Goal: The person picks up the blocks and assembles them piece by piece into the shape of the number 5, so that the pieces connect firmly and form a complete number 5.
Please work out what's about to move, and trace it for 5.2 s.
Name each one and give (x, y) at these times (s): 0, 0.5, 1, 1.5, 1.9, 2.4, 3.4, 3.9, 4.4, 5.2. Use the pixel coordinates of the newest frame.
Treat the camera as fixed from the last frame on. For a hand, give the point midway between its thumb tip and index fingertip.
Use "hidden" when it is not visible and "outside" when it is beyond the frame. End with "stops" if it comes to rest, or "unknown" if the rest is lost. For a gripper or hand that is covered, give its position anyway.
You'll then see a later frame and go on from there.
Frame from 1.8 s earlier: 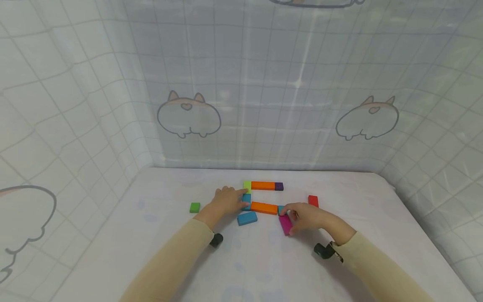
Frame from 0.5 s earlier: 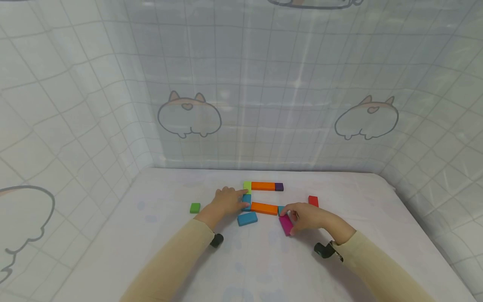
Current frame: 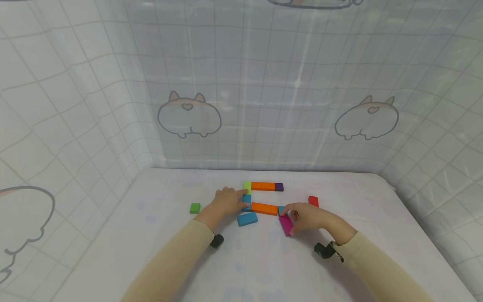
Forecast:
light blue rectangular block: (248, 219) (248, 219) (248, 219) (248, 219) (248, 217) (247, 218) (250, 230) (252, 237) (252, 241) (254, 243)
red rectangular block: (313, 202) (313, 202) (313, 202) (312, 202) (312, 203) (312, 205) (308, 226) (302, 233) (298, 239) (293, 244)
left hand: (242, 200) (242, 199) (238, 202) (240, 212) (240, 218) (240, 221) (244, 234) (246, 240) (246, 245) (245, 246)
right hand: (279, 228) (285, 217) (298, 207) (306, 205) (309, 205) (309, 208) (305, 230) (299, 237) (294, 245) (291, 248)

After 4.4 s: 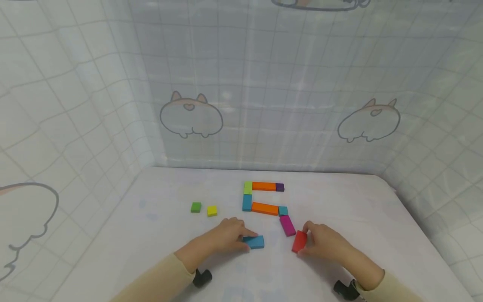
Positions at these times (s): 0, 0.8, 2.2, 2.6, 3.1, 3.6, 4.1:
light blue rectangular block: (254, 242) (255, 245) (256, 249) (257, 249) (257, 249) (259, 250) (261, 251)
red rectangular block: (300, 242) (295, 246) (284, 248) stops
right hand: (295, 247) (292, 251) (281, 253) unknown

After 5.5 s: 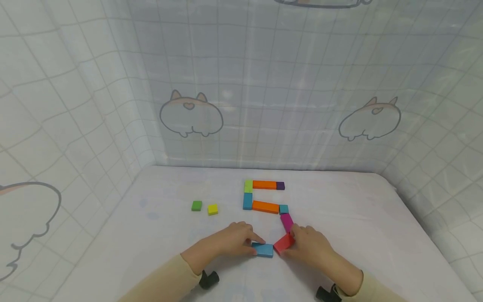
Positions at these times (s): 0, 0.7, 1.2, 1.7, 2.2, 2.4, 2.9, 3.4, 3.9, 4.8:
yellow square block: (213, 210) (213, 210) (213, 210) (213, 210) (213, 210) (213, 208) (214, 208) (216, 213) (226, 224) (237, 238)
left hand: (255, 253) (253, 243) (239, 224) (221, 213) (210, 209) (209, 210) (207, 210) (210, 215) (220, 225) (231, 240)
right hand: (281, 250) (280, 234) (267, 235) (256, 244) (255, 251) stops

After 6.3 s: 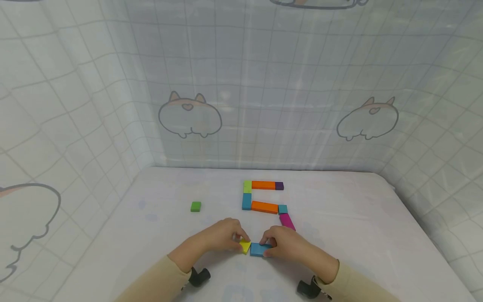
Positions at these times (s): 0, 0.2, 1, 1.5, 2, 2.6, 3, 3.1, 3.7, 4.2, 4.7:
green square block: (196, 206) (196, 206) (196, 206) (196, 206) (196, 206) (196, 207) (197, 207) (198, 208) (211, 216) (220, 222) (228, 228)
left hand: (239, 249) (239, 250) (231, 228) (210, 206) (194, 203) (188, 207) (188, 208) (190, 209) (203, 219) (213, 226) (222, 232)

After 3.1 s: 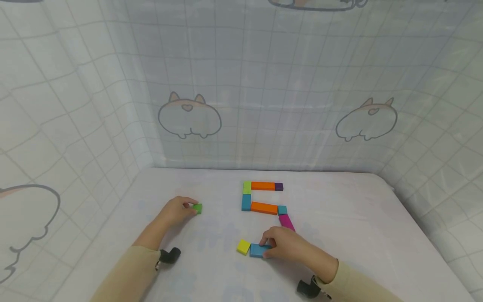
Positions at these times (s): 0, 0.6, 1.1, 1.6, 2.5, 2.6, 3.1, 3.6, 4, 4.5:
green square block: (198, 209) (211, 216) (220, 223) (228, 228) (234, 234) (233, 234) (234, 236) (235, 237) (234, 237) hidden
left hand: (189, 210) (203, 220) (213, 227) (222, 233) (228, 239) stops

